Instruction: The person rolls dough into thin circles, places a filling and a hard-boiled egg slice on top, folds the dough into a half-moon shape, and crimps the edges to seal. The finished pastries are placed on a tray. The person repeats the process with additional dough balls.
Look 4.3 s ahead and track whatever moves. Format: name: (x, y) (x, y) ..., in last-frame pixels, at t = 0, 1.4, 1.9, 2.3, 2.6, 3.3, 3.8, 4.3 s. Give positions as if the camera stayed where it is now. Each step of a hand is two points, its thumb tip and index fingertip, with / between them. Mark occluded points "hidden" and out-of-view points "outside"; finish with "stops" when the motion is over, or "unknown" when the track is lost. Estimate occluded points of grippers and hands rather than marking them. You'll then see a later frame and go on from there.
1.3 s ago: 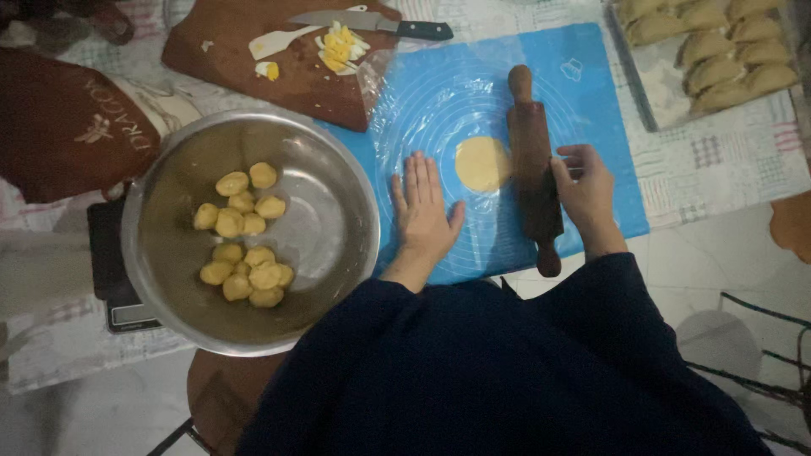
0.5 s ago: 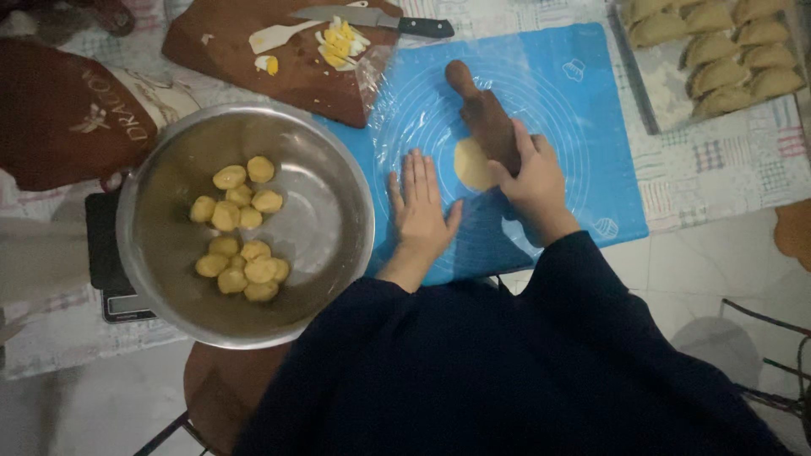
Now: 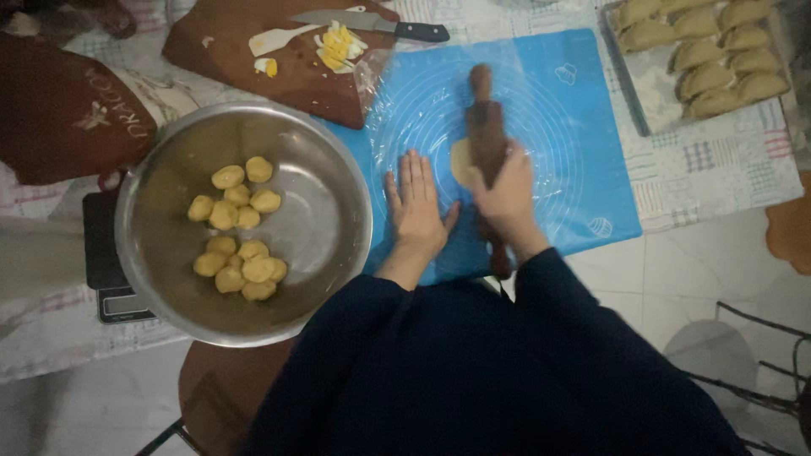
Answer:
wooden rolling pin: (490, 171) (502, 150) (495, 132) (504, 160) (507, 187) (509, 143) (495, 163) (515, 127)
left hand: (456, 204)/(421, 157) (467, 146)/(449, 113) (456, 99)/(432, 70) (468, 167)/(450, 129) (455, 220)/(457, 179) (463, 206)/(429, 165) stops
right hand: (474, 173)/(511, 138) (486, 141)/(490, 121) (480, 101)/(476, 67) (487, 165)/(493, 115) (498, 209)/(494, 167) (502, 169)/(497, 115) (491, 184)/(489, 131) (499, 141)/(509, 93)

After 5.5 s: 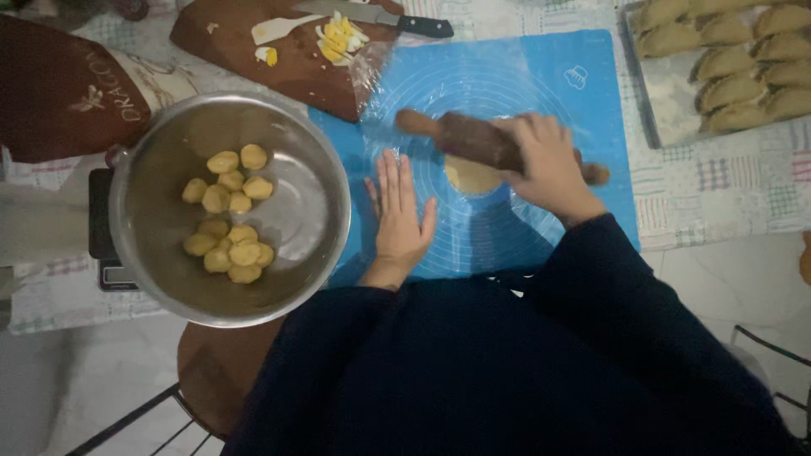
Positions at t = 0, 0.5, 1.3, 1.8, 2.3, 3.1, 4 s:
wooden rolling pin: (502, 147) (486, 166) (484, 176) (475, 194) (505, 163) (466, 200) (493, 175)
left hand: (434, 197)/(402, 154) (459, 161)/(443, 123) (430, 222)/(401, 182) (428, 228)/(392, 186) (409, 221)/(383, 209) (418, 241)/(403, 219) (463, 215)/(428, 192)
right hand: (505, 175)/(500, 126) (475, 142)/(476, 110) (477, 197)/(494, 141) (462, 218)/(481, 166) (500, 188)/(518, 135) (456, 227)/(482, 162) (462, 178)/(460, 147)

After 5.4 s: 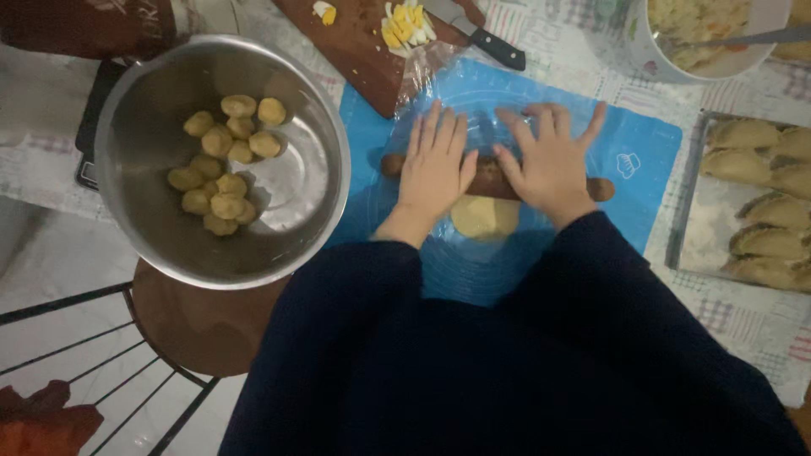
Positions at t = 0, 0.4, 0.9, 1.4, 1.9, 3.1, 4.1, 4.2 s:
wooden rolling pin: (498, 177) (507, 173) (504, 184) (488, 221) (522, 178) (491, 220) (537, 193) (522, 206)
left hand: (476, 155)/(462, 114) (456, 197)/(441, 159) (442, 225)/(412, 181) (443, 226)/(410, 182) (441, 233)/(410, 184) (433, 240)/(417, 184) stops
right hand: (498, 147)/(503, 113) (498, 199)/(508, 140) (488, 210)/(510, 155) (472, 239)/(497, 186) (505, 199)/(538, 153) (466, 235)/(513, 215) (517, 208)/(561, 176) (505, 221)/(546, 190)

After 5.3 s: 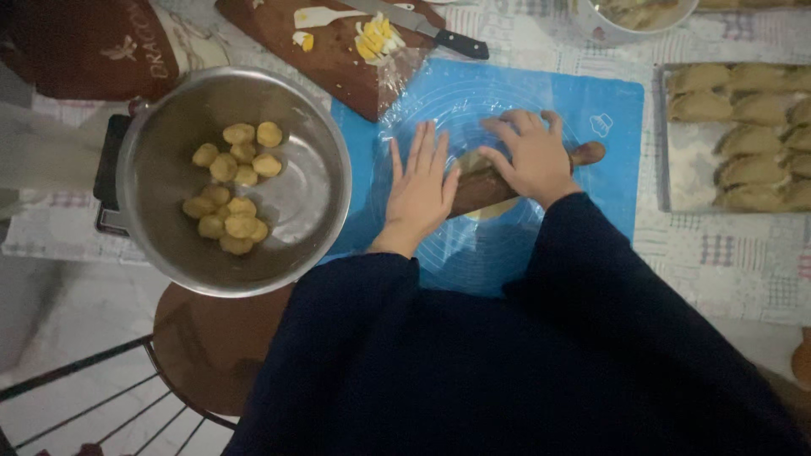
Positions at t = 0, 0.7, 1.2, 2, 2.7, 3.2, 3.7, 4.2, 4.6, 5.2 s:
wooden rolling pin: (502, 184) (515, 225) (491, 196) (489, 181) (520, 143) (496, 150) (504, 182) (497, 192) (541, 163) (535, 167)
left hand: (458, 172)/(441, 129) (470, 267)/(475, 218) (467, 240)/(440, 199) (447, 230)/(438, 206) (453, 220)/(422, 177) stops
right hand: (483, 152)/(487, 122) (515, 248)/(503, 206) (480, 197)/(473, 162) (489, 206)/(492, 155) (513, 168)/(526, 119) (495, 174)/(513, 126) (498, 214)/(527, 173) (490, 221)/(523, 183) (528, 185)/(564, 154) (520, 189)/(559, 156)

